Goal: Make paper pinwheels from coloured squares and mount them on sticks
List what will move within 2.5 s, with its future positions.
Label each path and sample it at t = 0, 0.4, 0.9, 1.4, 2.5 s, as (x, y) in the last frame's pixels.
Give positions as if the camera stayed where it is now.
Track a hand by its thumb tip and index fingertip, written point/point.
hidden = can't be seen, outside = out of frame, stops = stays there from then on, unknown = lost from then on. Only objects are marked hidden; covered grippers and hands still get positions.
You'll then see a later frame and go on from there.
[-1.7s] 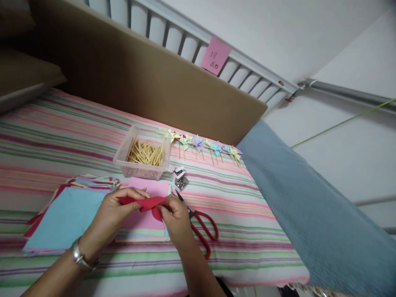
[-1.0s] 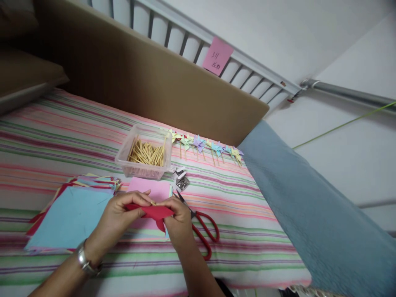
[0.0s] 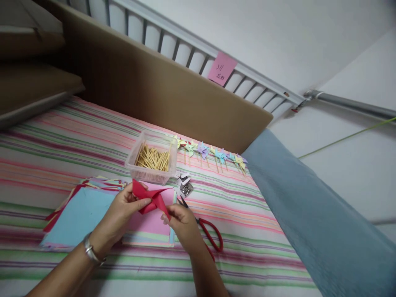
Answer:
red paper pinwheel on a stick: (155, 198) (151, 194) (150, 194) (150, 195) (152, 183)
left hand: (152, 197)/(147, 191) (149, 195)/(147, 184) (150, 196)/(147, 197) (149, 196)/(146, 194) (132, 181)/(129, 165)

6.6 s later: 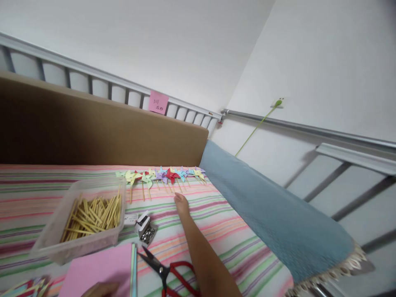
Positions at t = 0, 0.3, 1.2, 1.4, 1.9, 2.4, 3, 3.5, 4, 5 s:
right hand: (175, 194)/(175, 192) (181, 218)/(181, 218) outside/(174, 282) outside/(170, 293) outside outside outside stops

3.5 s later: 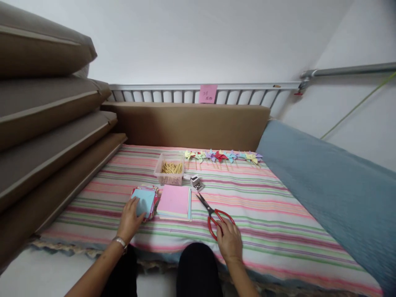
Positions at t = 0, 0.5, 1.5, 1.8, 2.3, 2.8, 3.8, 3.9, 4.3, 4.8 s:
red-handled scissors: (213, 214) (213, 214) (213, 214) (213, 214) (213, 214) (212, 214) (223, 266) (223, 266) (221, 262) (220, 263)
light blue paper square: (143, 201) (145, 202) (147, 204) (148, 204) (149, 200) (126, 181) (172, 213) (171, 212) (161, 217) (147, 224)
left hand: (144, 211)/(140, 199) (139, 215)/(142, 201) (137, 215)/(144, 205) (138, 215)/(144, 206) (138, 211)/(144, 206) (122, 189)/(123, 188) (168, 215)/(169, 212) (168, 211)/(169, 210) unknown
right hand: (219, 226)/(217, 221) (219, 226)/(217, 222) (219, 226)/(218, 222) (219, 226)/(217, 221) (219, 227)/(217, 221) (217, 224)/(216, 215) (212, 274)/(208, 254) unknown

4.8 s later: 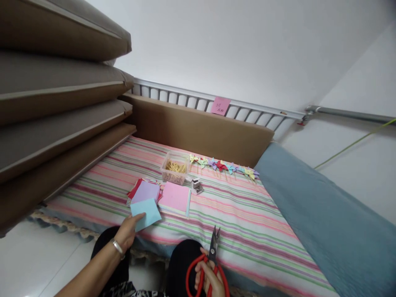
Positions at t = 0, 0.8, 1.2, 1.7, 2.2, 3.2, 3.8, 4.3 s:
red-handled scissors: (211, 260) (211, 259) (210, 258) (209, 258) (192, 247) (199, 240) (181, 283) (177, 287)
light blue paper square: (146, 214) (154, 203) (151, 196) (142, 215) (161, 250) (172, 236) (153, 217) (156, 217)
left hand: (148, 212)/(148, 210) (155, 204)/(154, 200) (149, 193)/(151, 193) (143, 213)/(143, 211) (162, 249)/(165, 246) (171, 241)/(171, 233) (158, 219)/(156, 213) (158, 220)/(157, 215)
right hand: (202, 262)/(199, 247) (202, 260)/(201, 246) (202, 260)/(201, 245) (199, 261)/(198, 246) (180, 252)/(183, 233) (187, 240)/(195, 222) (168, 288)/(168, 277) (165, 295)/(166, 289)

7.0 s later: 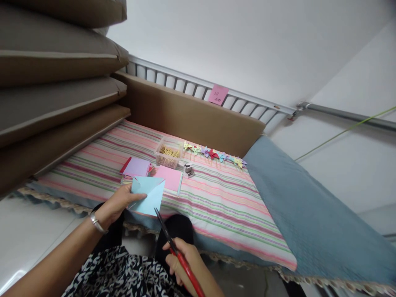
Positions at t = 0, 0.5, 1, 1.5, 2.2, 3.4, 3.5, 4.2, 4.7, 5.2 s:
red-handled scissors: (174, 248) (173, 248) (173, 248) (171, 247) (171, 247) (185, 248) (194, 237) (191, 211) (179, 238) (177, 250)
light blue paper square: (148, 196) (150, 198) (150, 199) (151, 200) (151, 199) (145, 197) (149, 207) (164, 206) (149, 198) (151, 202)
left hand: (149, 195)/(149, 188) (153, 199)/(151, 193) (153, 198)/(150, 192) (153, 200)/(151, 193) (153, 199)/(151, 191) (146, 199)/(146, 192) (150, 208)/(152, 200) (160, 205)/(164, 203) (152, 198)/(152, 194) (153, 200)/(153, 197)
right hand: (167, 255)/(164, 250) (164, 255)/(162, 249) (163, 254)/(162, 248) (161, 252)/(161, 249) (160, 253)/(160, 249) (179, 254)/(176, 238) (183, 240)/(184, 222) (178, 211)/(185, 199) (169, 243)/(170, 229) (168, 259)/(166, 252)

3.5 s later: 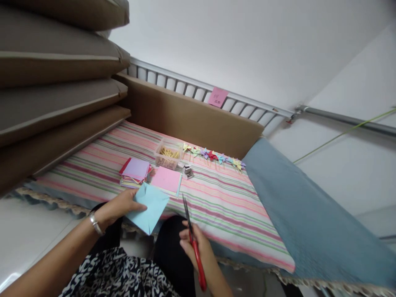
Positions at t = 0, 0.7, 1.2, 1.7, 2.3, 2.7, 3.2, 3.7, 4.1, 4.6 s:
red-handled scissors: (192, 238) (189, 212) (178, 239) (175, 251) stops
light blue paper square: (148, 208) (163, 207) (148, 199) (150, 203) stops
left hand: (148, 209)/(151, 201) (159, 205)/(162, 203) (151, 198)/(151, 195) (152, 200)/(152, 198) (153, 201)/(153, 198) (154, 202)/(153, 200) stops
right hand: (181, 241)/(182, 223) (177, 212)/(183, 200) (167, 244)/(168, 230) (166, 260)/(164, 253) (168, 259)/(166, 252) (169, 260)/(166, 255) (167, 257)/(166, 253) stops

